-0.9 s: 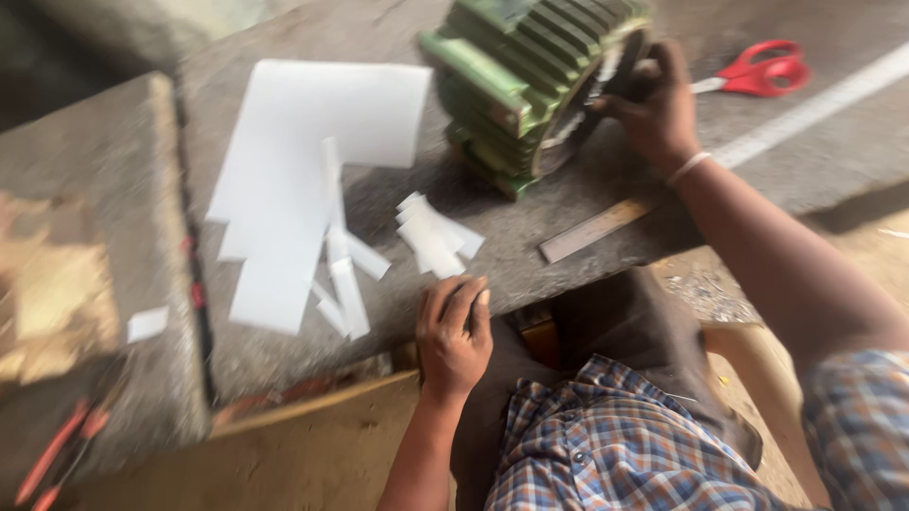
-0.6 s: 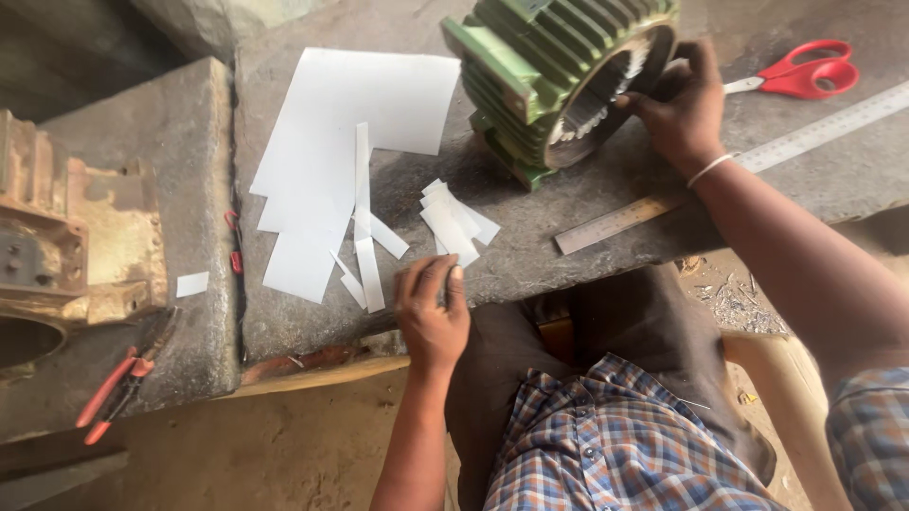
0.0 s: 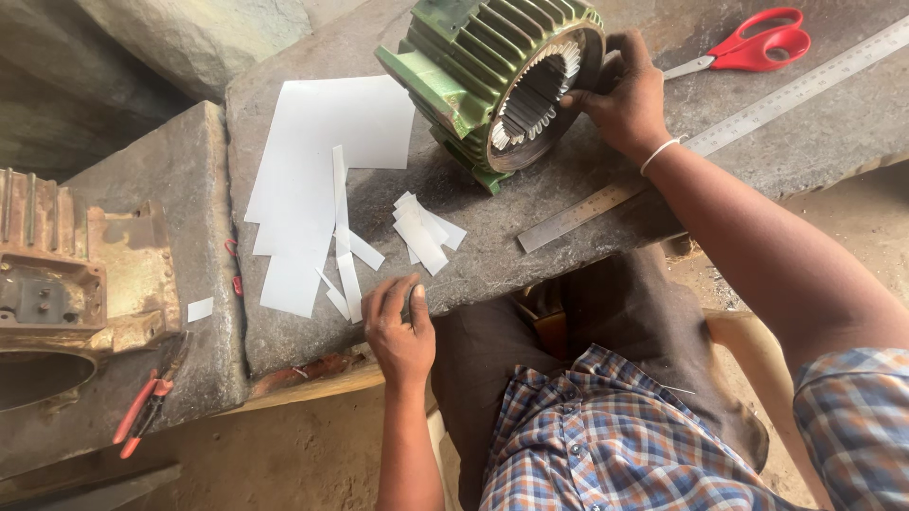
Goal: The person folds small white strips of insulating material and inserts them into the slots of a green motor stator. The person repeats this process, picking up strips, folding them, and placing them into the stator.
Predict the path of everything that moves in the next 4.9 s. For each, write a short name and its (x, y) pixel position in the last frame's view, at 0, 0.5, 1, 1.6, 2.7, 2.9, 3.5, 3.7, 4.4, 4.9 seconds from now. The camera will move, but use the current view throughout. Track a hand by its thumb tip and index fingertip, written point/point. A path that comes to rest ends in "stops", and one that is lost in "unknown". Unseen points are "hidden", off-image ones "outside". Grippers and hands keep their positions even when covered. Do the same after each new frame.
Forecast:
small white insulation strip: (423, 244) (422, 269) (544, 378) (564, 414) (560, 401) (559, 399) (544, 376) (546, 378) (551, 395) (551, 333)
left hand: (418, 288)/(415, 277) (463, 310)/(443, 286) (524, 337)/(515, 325) (548, 377)/(541, 357) (546, 370)/(538, 357) (543, 367)/(538, 358) (531, 350)/(534, 346) (536, 355)/(537, 353) (546, 384)/(547, 387) (510, 364)/(508, 360)
right hand: (554, 93)/(598, 37) (608, 70)/(654, 24) (541, 338)/(530, 315) (561, 381)/(559, 373) (557, 357)/(554, 351) (557, 357)/(554, 351) (554, 341)/(543, 345) (552, 349)/(544, 349) (559, 378)/(547, 372) (560, 336)/(560, 308)

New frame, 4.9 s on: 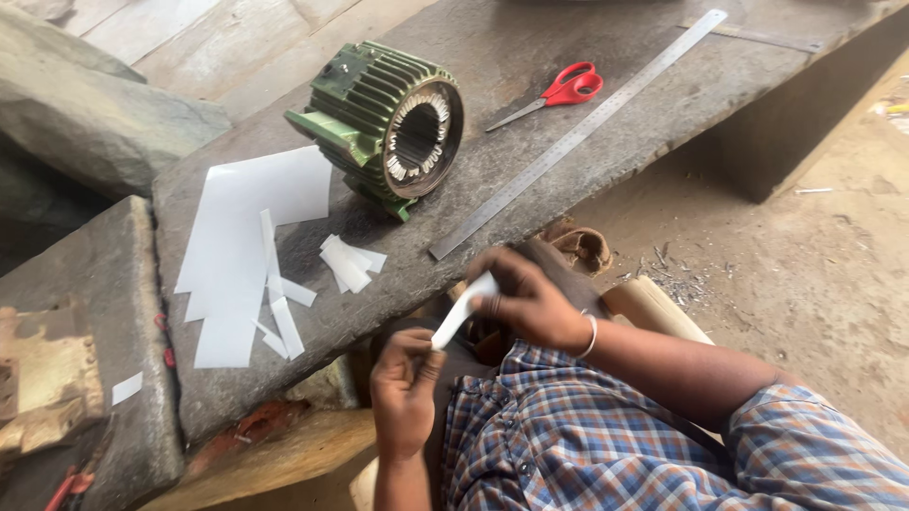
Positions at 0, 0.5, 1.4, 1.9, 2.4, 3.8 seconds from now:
small white insulation strip: (463, 311) (476, 377) (485, 371) (481, 362) (474, 357) (430, 279)
left hand: (438, 352)/(436, 350) (458, 349)/(450, 335) (467, 345)/(461, 338) (461, 342)/(460, 339) (465, 338)/(465, 339) (463, 300)/(444, 283)
right hand: (471, 311)/(467, 289) (475, 344)/(466, 336) (479, 342)/(474, 335) (475, 335)/(474, 331) (475, 332)/(469, 334) (464, 241)/(454, 234)

